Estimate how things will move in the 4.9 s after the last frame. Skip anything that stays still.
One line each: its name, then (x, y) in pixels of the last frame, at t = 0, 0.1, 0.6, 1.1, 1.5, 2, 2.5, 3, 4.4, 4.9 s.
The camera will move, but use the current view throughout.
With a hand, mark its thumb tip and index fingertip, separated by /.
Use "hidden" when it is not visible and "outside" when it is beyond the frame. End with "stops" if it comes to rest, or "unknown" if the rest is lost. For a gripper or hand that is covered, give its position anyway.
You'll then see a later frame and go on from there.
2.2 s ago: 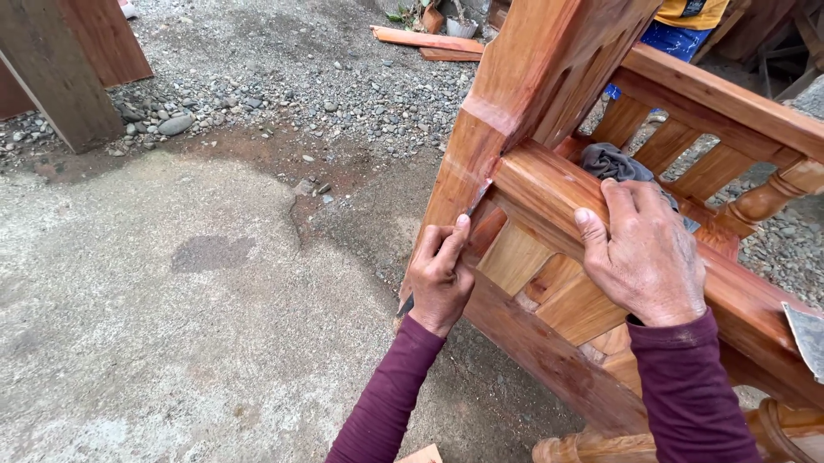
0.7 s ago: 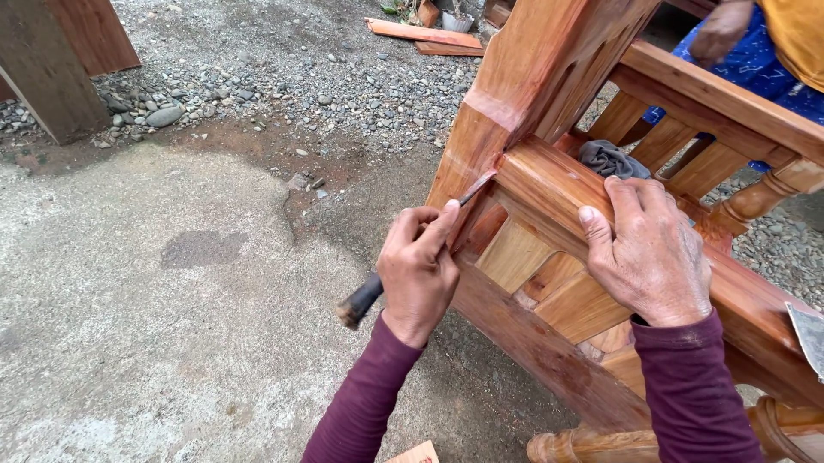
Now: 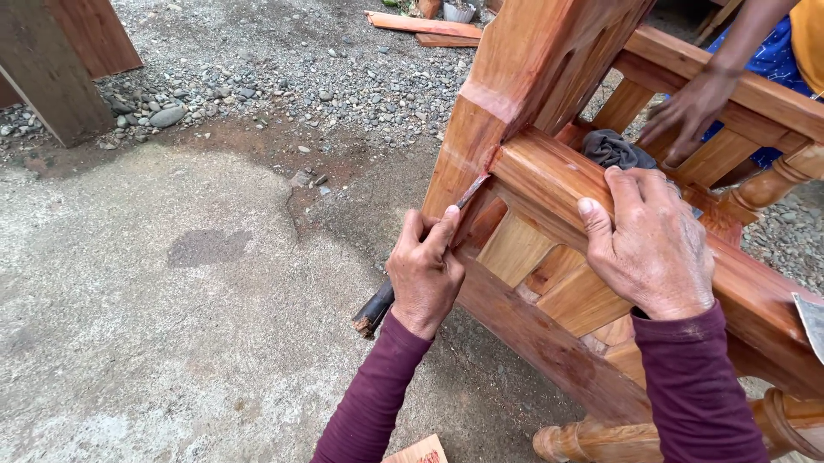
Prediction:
black-handled chisel: (426, 250) (423, 253) (432, 241) (443, 235) (467, 229) (419, 237) (428, 232) (420, 251) (417, 249) (422, 243)
left hand: (443, 244)/(455, 208) (440, 245)/(452, 209) (440, 242)/(452, 205) (448, 240)/(457, 208) (472, 234)/(474, 208) (433, 234)/(442, 196) (450, 233)/(461, 184) (447, 247)/(456, 204) (455, 241)/(460, 197) (459, 238)/(469, 196)

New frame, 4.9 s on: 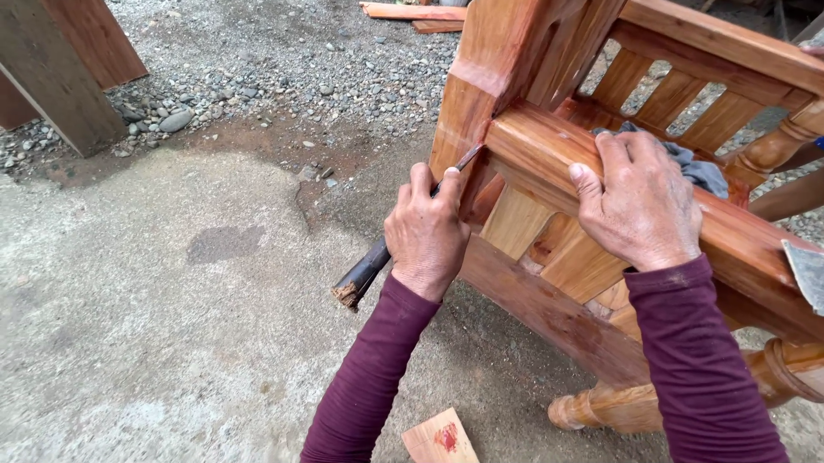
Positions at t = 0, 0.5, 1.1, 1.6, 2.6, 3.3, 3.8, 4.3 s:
black-handled chisel: (413, 221) (393, 400) outside (398, 449) (426, 399) (427, 398) (435, 393) (452, 413)
wood block with red putty: (440, 440) (440, 440) (442, 442) (433, 440) (446, 392) (466, 382) (492, 362) (526, 359)
left hand: (448, 214)/(452, 173) (402, 394)/(419, 383) outside/(404, 460) (401, 447)/(408, 434) (421, 422)/(431, 384) (428, 402)/(435, 375) (443, 397)/(453, 369) (461, 404)/(482, 368)

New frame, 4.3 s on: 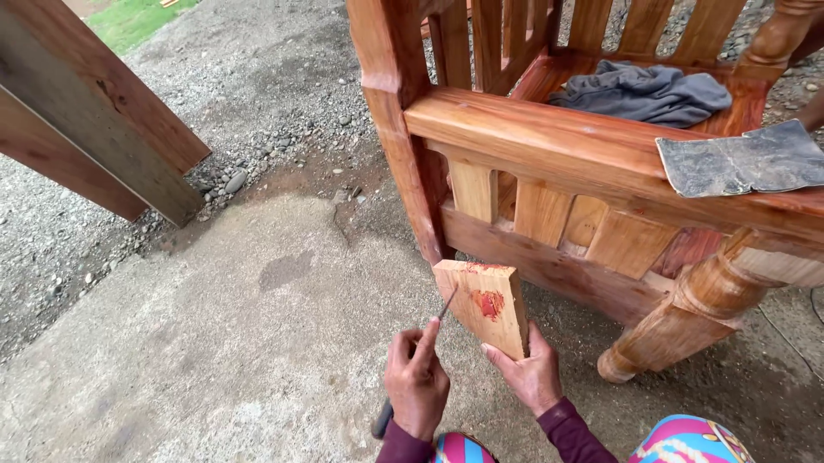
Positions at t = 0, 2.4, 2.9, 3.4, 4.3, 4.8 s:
wood block with red putty: (484, 304) (531, 337) (517, 348) (513, 345) (484, 395) (474, 425)
gray sandpaper sheet: (743, 162) (743, 162) (743, 162) (743, 162) (743, 162) (440, 289)
right hand: (487, 345)/(507, 318) (537, 387)/(545, 350) (527, 399)/(531, 362) (523, 397)/(530, 363) (505, 434)/(516, 393) (505, 438)/(506, 431)

